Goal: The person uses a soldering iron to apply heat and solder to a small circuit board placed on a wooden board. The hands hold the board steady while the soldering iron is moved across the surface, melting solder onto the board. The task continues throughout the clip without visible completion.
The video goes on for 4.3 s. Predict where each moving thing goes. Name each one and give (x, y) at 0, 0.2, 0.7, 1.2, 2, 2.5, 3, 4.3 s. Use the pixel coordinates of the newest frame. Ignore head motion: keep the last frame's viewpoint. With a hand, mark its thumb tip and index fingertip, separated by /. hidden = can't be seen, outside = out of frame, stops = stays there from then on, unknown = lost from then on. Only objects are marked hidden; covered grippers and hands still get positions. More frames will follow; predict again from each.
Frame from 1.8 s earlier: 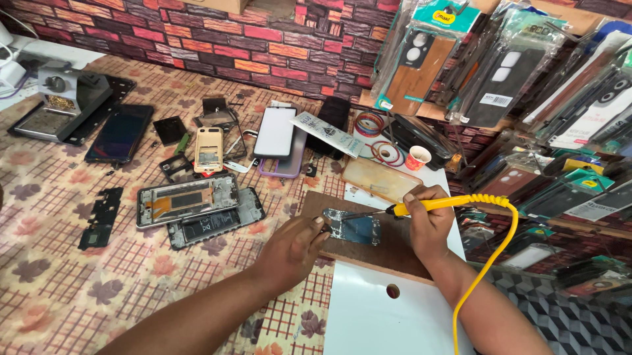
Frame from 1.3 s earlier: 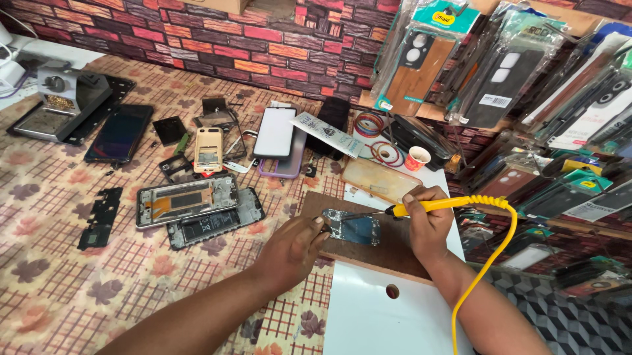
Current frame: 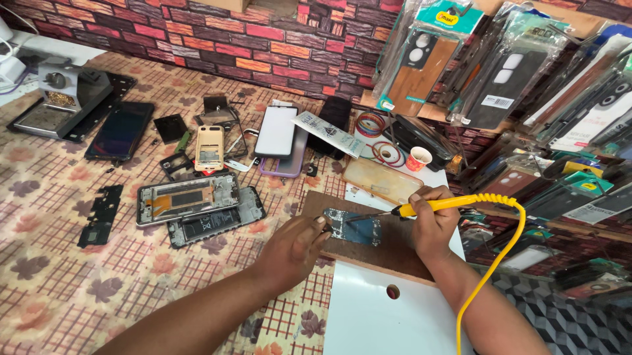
yellow soldering iron: (409, 209) (409, 209) (410, 207) (409, 209) (399, 224) (403, 215) (410, 202) (410, 203)
right hand: (416, 200)/(421, 204) (416, 200)/(421, 203) (419, 197)/(422, 200) (417, 198)/(421, 203) (403, 214)/(411, 219) (409, 206)/(415, 209) (419, 192)/(419, 197) (418, 192)/(419, 196)

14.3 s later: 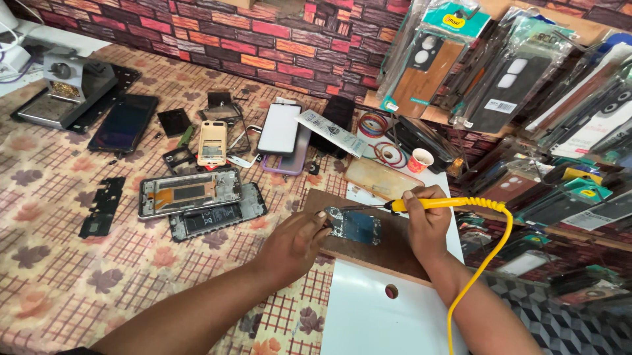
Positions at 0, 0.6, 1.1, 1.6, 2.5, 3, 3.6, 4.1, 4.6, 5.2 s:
right hand: (408, 196)/(413, 201) (410, 195)/(413, 198) (405, 195)/(408, 199) (406, 196)/(409, 200) (404, 196)/(408, 201) (403, 196)/(406, 200) (403, 196)/(408, 200) (401, 198)/(406, 201) (399, 198)/(404, 202) (395, 201)/(401, 203)

